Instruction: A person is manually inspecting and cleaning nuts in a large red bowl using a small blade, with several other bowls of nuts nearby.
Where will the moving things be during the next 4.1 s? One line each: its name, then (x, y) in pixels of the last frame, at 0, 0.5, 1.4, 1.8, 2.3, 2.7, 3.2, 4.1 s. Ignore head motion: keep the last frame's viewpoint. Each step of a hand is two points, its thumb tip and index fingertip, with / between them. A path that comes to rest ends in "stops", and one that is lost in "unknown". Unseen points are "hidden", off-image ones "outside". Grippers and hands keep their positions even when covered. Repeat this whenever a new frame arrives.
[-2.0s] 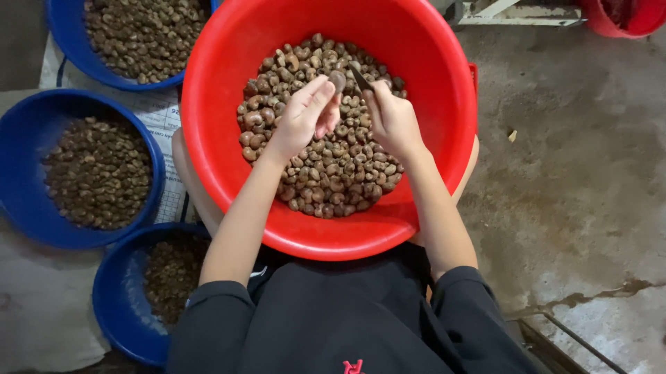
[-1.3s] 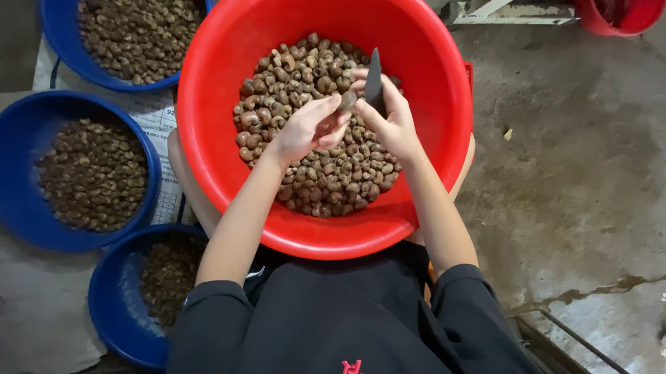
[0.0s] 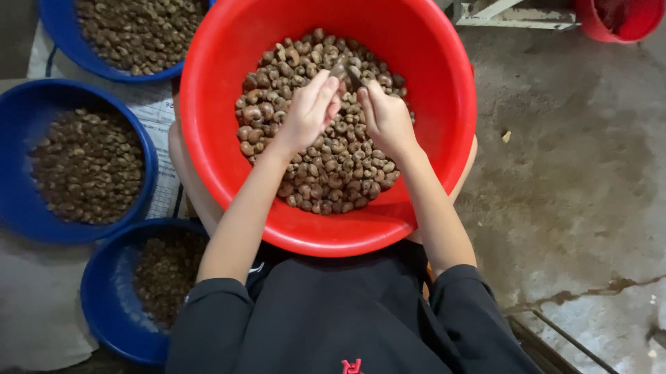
small dark knife: (356, 80) (407, 58) (473, 35) (348, 73) (342, 80) (348, 76) (349, 78) (366, 74)
brown nut: hidden hidden hidden (334, 79) (330, 75) (331, 72) (332, 74) (349, 82)
left hand: (335, 84)/(345, 97) (372, 118)/(369, 100) (327, 102)/(332, 108) (336, 91)/(334, 65) (327, 81)/(326, 72) (327, 77)/(329, 68) (327, 78)/(331, 72) (338, 84)/(342, 76)
right hand: (361, 93)/(367, 101) (383, 83)/(384, 79) (457, 50)/(453, 63) (357, 86)/(359, 91) (352, 97)/(357, 96) (355, 94)/(365, 99) (357, 95)/(366, 102) (360, 88)/(361, 74)

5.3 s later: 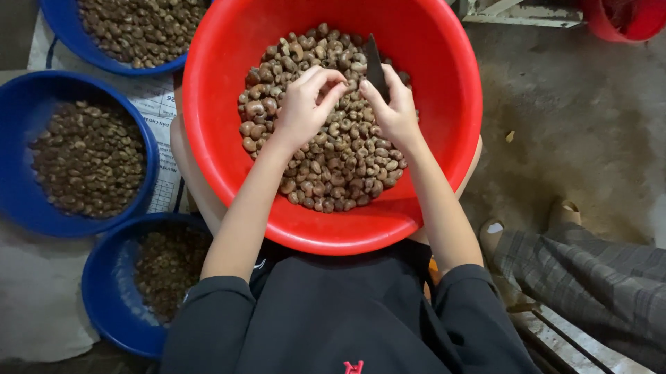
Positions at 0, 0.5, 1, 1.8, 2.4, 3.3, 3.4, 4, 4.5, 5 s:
small dark knife: (375, 68) (368, 68) (359, 79) (353, 82) (383, 68) (526, 79) (515, 51) (377, 57) (352, 68) (359, 62)
brown nut: (351, 84) (351, 76) (341, 70) (341, 69) (364, 91) hidden hidden hidden hidden hidden
brown nut: hidden hidden hidden hidden hidden hidden hidden (353, 72) (339, 62) (338, 62)
left hand: (345, 86)/(346, 83) (343, 82)/(348, 70) (337, 77)/(341, 75) (334, 73)/(336, 72) (365, 94)/(363, 97) (330, 91)/(324, 75) (321, 81)/(328, 75) (354, 87)/(348, 71) (340, 74)/(344, 57) (338, 74)/(341, 64)
right hand: (362, 83)/(364, 74) (366, 81)/(362, 73) (366, 89)/(364, 80) (361, 94)/(363, 91) (367, 85)/(361, 75) (516, 69)/(511, 78) (497, 54)/(493, 56) (357, 77)/(358, 71) (361, 85)/(361, 75) (366, 81)/(370, 73)

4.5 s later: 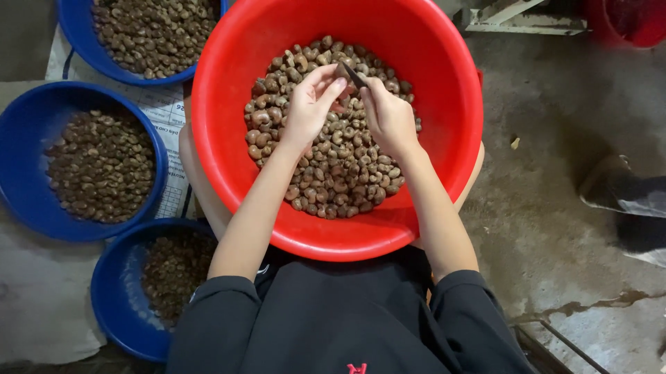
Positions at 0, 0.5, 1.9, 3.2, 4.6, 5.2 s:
small dark knife: (355, 77) (362, 71) (371, 75) (360, 80) (375, 67) (369, 75)
right hand: (364, 93)/(363, 84) (369, 89)/(373, 82) (374, 88)/(381, 89) (364, 95)/(367, 88) (376, 83)/(375, 92) (375, 90)/(373, 82)

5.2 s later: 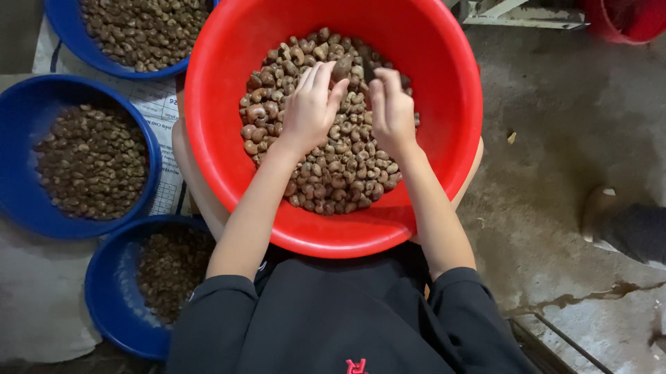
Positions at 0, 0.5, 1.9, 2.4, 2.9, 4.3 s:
small dark knife: (368, 69) (360, 72) (358, 76) (379, 65) (379, 71) (348, 77)
brown nut: (341, 68) (339, 72) (343, 75) (353, 84) (355, 75) (330, 74)
left hand: (344, 81)/(338, 65) (340, 86)/(332, 66) (346, 88)/(339, 68) (351, 94)/(345, 77) (352, 90)/(349, 75) (332, 82)/(323, 76)
right hand: (375, 85)/(373, 76) (370, 88)/(377, 94) (365, 92)/(371, 100) (370, 81)/(364, 77) (367, 84)/(367, 71) (359, 95)/(367, 99)

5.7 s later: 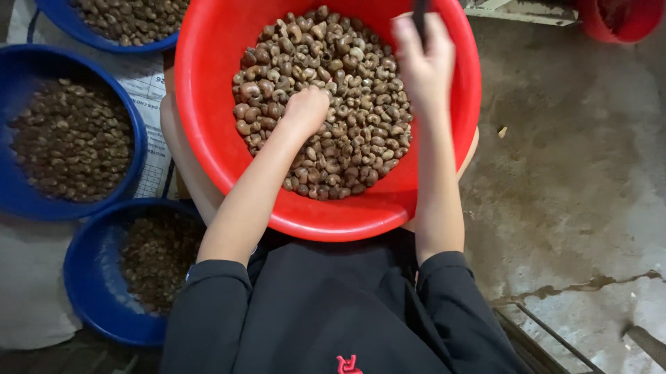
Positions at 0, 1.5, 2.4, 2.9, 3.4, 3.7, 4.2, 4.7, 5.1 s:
small dark knife: (419, 12) (356, 43) (353, 50) (355, 51) (354, 50) (374, 37) (382, 42) (356, 46) (351, 49)
brown nut: hidden (328, 40) (336, 42) (340, 46) (333, 42) (355, 56) (353, 49) (337, 37) (335, 40)
left hand: (313, 111)/(318, 105) (331, 49)/(323, 37) (331, 45)/(330, 42) (343, 55)/(337, 45) (333, 52)/(328, 41) (345, 68)/(347, 55) (349, 63)/(350, 36) (335, 50)/(334, 27) (334, 51)/(336, 28)
right hand: (399, 22)/(399, 27) (365, 62)/(373, 71) (361, 68)/(362, 65) (362, 68)/(364, 67) (359, 67)/(366, 75) (367, 56)/(370, 70) (370, 54)/(370, 49) (362, 67)/(372, 72) (356, 70)/(358, 73)

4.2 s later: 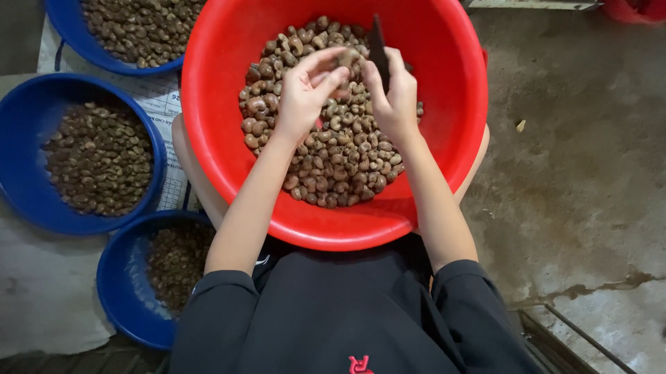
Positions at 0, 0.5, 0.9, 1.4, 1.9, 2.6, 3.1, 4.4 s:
small dark knife: (379, 52) (355, 56) (349, 60) (355, 61) (378, 56) (356, 60) (360, 61) (351, 58)
brown nut: (351, 60) (333, 50) (331, 54) (337, 55) (348, 66) (339, 56) (343, 57) (356, 72)
left hand: (347, 74)/(347, 48) (332, 63)/(329, 41) (331, 64)/(332, 42) (334, 67)/(338, 44) (343, 78)/(348, 48) (342, 70)/(340, 54) (344, 72)/(340, 55) (340, 75)/(359, 87)
right hand: (367, 65)/(368, 59) (362, 76)/(372, 80) (355, 80)/(358, 83) (360, 78)/(360, 82) (355, 78)/(357, 71) (363, 78)/(364, 74) (366, 79)/(362, 75) (364, 83)/(366, 92)

